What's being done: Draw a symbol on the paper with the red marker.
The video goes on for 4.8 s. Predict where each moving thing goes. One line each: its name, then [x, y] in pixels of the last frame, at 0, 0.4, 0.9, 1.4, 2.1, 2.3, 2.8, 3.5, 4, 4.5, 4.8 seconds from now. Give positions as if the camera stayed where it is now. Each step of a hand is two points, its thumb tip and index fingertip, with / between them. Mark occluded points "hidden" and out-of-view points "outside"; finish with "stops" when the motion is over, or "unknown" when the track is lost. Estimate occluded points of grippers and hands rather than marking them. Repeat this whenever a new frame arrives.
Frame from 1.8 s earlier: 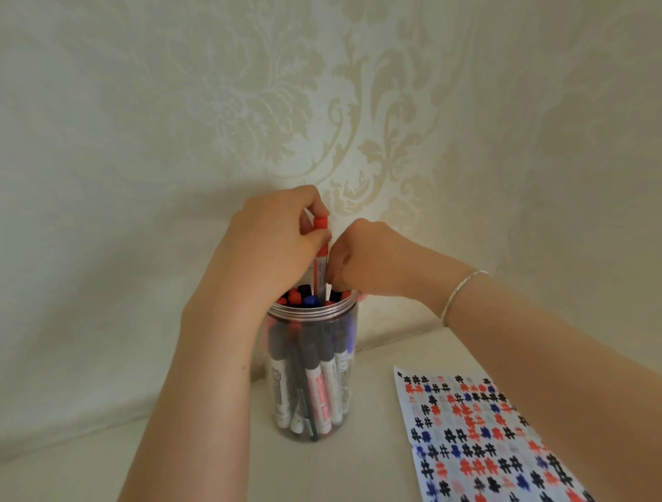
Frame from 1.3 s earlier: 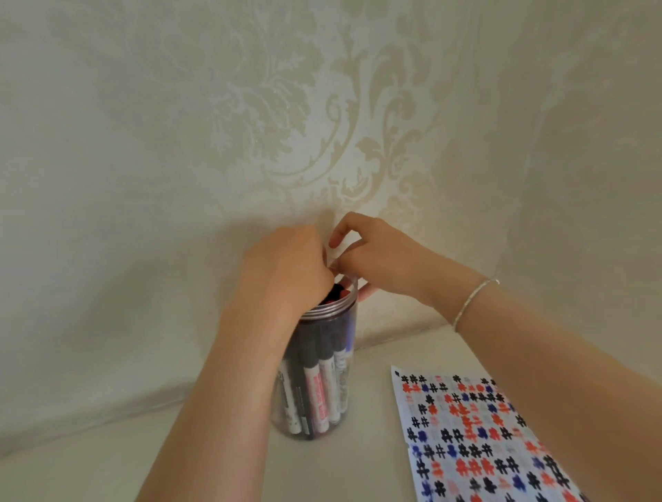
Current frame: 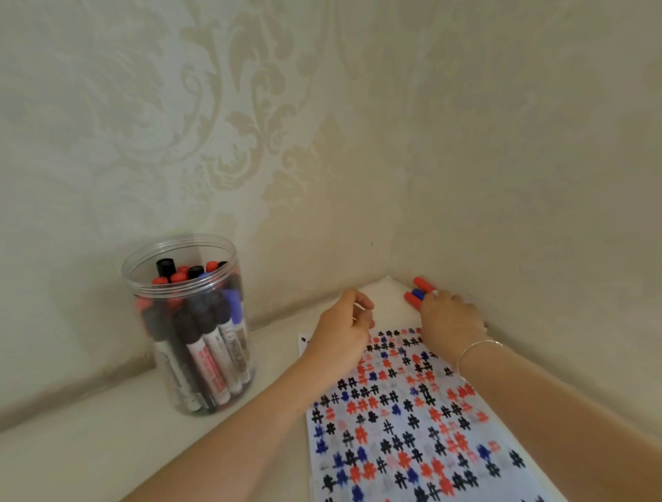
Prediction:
red marker: [416, 304] [390, 311] [399, 261] [415, 262] [410, 256] [419, 250] [492, 272] [595, 444] [584, 451] [580, 454] [594, 452]
red marker cap: [411, 299] [369, 310] hidden hidden hidden [386, 306] hidden hidden hidden hidden hidden
left hand: [368, 303]/[377, 303] [377, 322]/[372, 284] [391, 289]/[401, 294] [408, 287]/[414, 305] [398, 283]/[410, 314] [404, 278]/[407, 305] [421, 337]/[401, 357] [516, 475]/[456, 446] [522, 497]/[453, 453] outside/[452, 455] outside/[454, 456]
right hand: [433, 320]/[431, 299] [393, 314]/[392, 308] [353, 268]/[377, 288] [371, 272]/[403, 283] [370, 270]/[392, 277] [374, 266]/[406, 273] [454, 252]/[466, 269] [522, 440]/[541, 469] [525, 464]/[559, 487] [526, 472]/[558, 494] [534, 466]/[564, 489]

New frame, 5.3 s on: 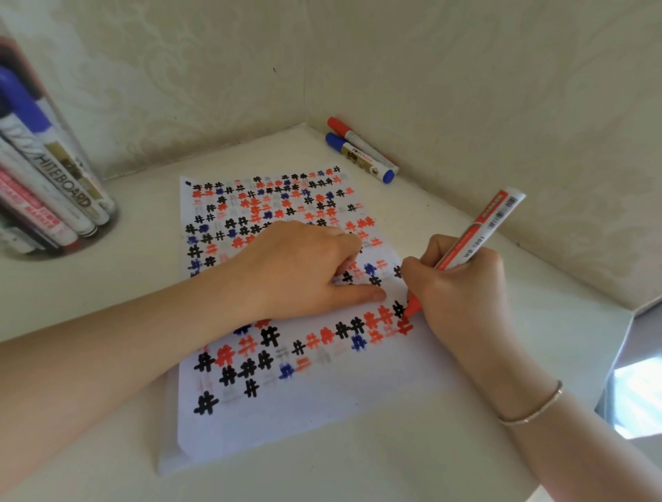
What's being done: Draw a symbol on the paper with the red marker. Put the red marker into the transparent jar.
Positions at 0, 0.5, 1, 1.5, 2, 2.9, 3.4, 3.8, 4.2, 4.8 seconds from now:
red marker: [463, 249] [505, 254] [467, 251] [441, 252] [398, 247] [313, 78] outside outside outside outside
red marker cap: hidden hidden [355, 250] [363, 246] [334, 228] [244, 14] outside outside outside outside
left hand: [390, 296]/[339, 274] [379, 257]/[367, 236] [373, 267]/[373, 234] [386, 259]/[402, 233] [369, 236]/[374, 238] [283, 56]/[277, 8] unknown
right hand: [411, 270]/[435, 284] [416, 218]/[436, 247] [456, 236]/[465, 252] [421, 235]/[433, 254] [426, 220]/[418, 251] [350, 81]/[332, 119] outside outside outside outside

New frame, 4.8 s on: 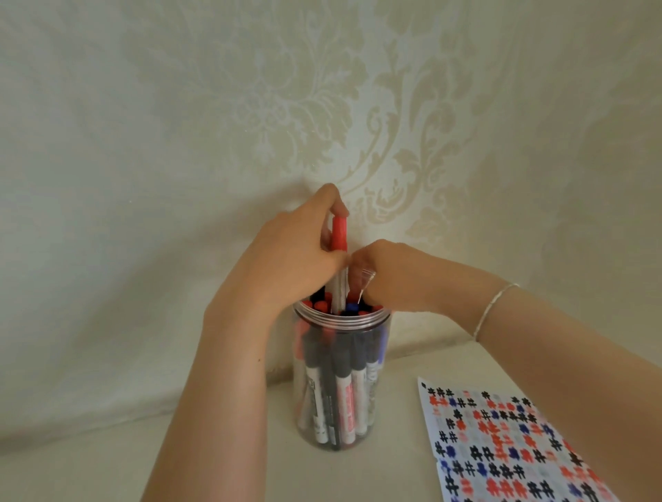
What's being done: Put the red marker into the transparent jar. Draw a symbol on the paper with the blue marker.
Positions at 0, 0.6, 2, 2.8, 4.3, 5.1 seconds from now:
blue marker: hidden hidden [584, 295] [630, 294] outside outside
blue marker cap: hidden hidden [542, 359] [563, 356] outside outside
left hand: [350, 256]/[352, 222] [351, 283]/[354, 279] [604, 330]/[623, 349] [656, 334]/[626, 386] outside outside
right hand: [369, 284]/[354, 294] [365, 277]/[348, 278] [536, 295]/[578, 313] [585, 308]/[593, 338] outside outside

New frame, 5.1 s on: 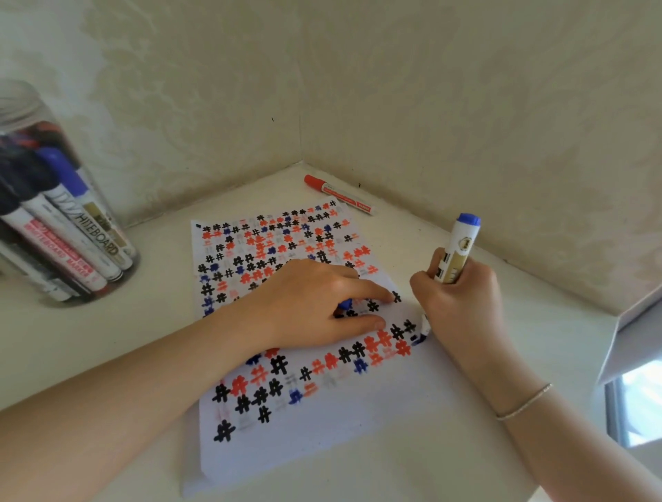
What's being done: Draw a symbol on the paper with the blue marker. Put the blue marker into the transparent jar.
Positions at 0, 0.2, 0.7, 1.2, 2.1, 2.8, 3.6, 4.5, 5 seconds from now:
blue marker: [449, 273] [448, 272] [441, 276] [445, 260] [391, 278] [306, 168] outside outside outside
blue marker cap: [344, 306] [344, 306] [346, 306] [343, 292] [337, 288] [189, 156] outside outside outside
left hand: [390, 314]/[400, 290] [390, 314]/[400, 290] [391, 315]/[401, 292] [389, 324]/[370, 276] [386, 314]/[369, 286] [273, 108]/[291, 159] outside outside outside
right hand: [421, 280]/[443, 285] [417, 283]/[443, 290] [413, 284]/[437, 290] [439, 238]/[418, 249] [384, 270]/[376, 268] [330, 128]/[354, 168] outside/[46, 53] outside outside/[30, 121]

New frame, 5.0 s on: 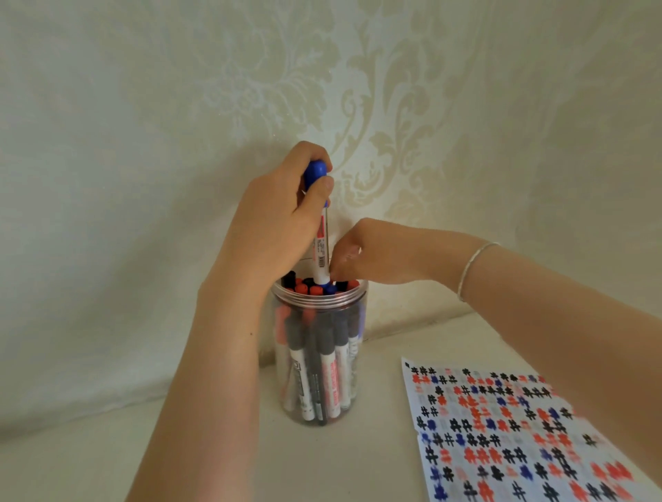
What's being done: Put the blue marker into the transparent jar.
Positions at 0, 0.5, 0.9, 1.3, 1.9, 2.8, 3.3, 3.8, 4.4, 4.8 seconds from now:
blue marker: [321, 228] [308, 216] [322, 222] [321, 226] [319, 225] [315, 240] [323, 239] [338, 223] [348, 226] [369, 234]
blue marker cap: [316, 175] [301, 159] [314, 166] [316, 171] [306, 162] [305, 162] [314, 166] [337, 165] [350, 164] [388, 181]
transparent jar of markers: [320, 347] [320, 347] [320, 347] [320, 347] [320, 347] [320, 347] [331, 343] [331, 349] [343, 350] [344, 348]
left hand: [327, 176]/[333, 169] [307, 159]/[317, 150] [320, 166]/[326, 158] [321, 172]/[328, 168] [311, 162]/[315, 155] [305, 160]/[311, 154] [319, 164]/[321, 154] [350, 151]/[353, 149] [365, 143]/[362, 145] [417, 178]/[420, 169]
right hand: [331, 267]/[340, 277] [329, 278]/[321, 284] [329, 281]/[339, 281] [337, 276]/[327, 280] [335, 275]/[340, 278] [342, 273]/[337, 288] [336, 274]/[334, 276] [339, 294]/[325, 276] [340, 296]/[348, 307] [360, 281]/[354, 273]

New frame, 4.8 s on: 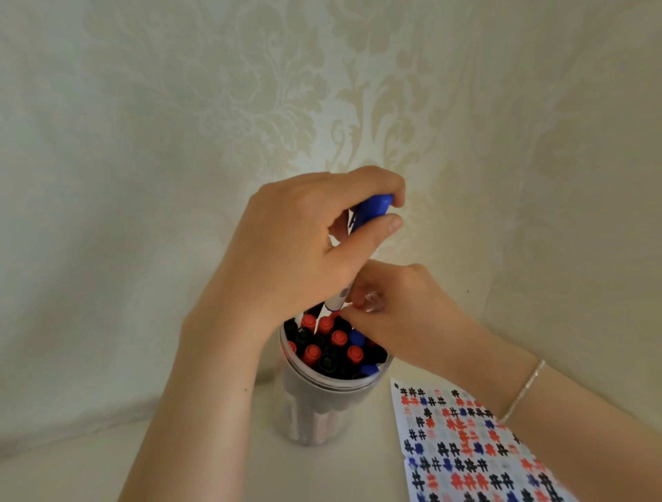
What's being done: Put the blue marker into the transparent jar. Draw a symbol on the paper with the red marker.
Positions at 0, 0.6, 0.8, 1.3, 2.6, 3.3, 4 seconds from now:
blue marker: [352, 261] [334, 278] [320, 247] [337, 267] [324, 308] stops
blue marker cap: [370, 210] [345, 220] [316, 194] [352, 226] [324, 307] stops
left hand: [396, 209]/[400, 200] [368, 226]/[385, 211] [347, 194]/[354, 177] [383, 248]/[394, 223] [309, 285]/[324, 285] [459, 244]/[478, 235] [502, 312]/[479, 313]
right hand: [347, 303]/[341, 295] [323, 325]/[297, 317] [327, 335]/[300, 313] [323, 324]/[320, 320] [344, 289]/[333, 296] [502, 353]/[501, 337] [490, 309]/[496, 294]

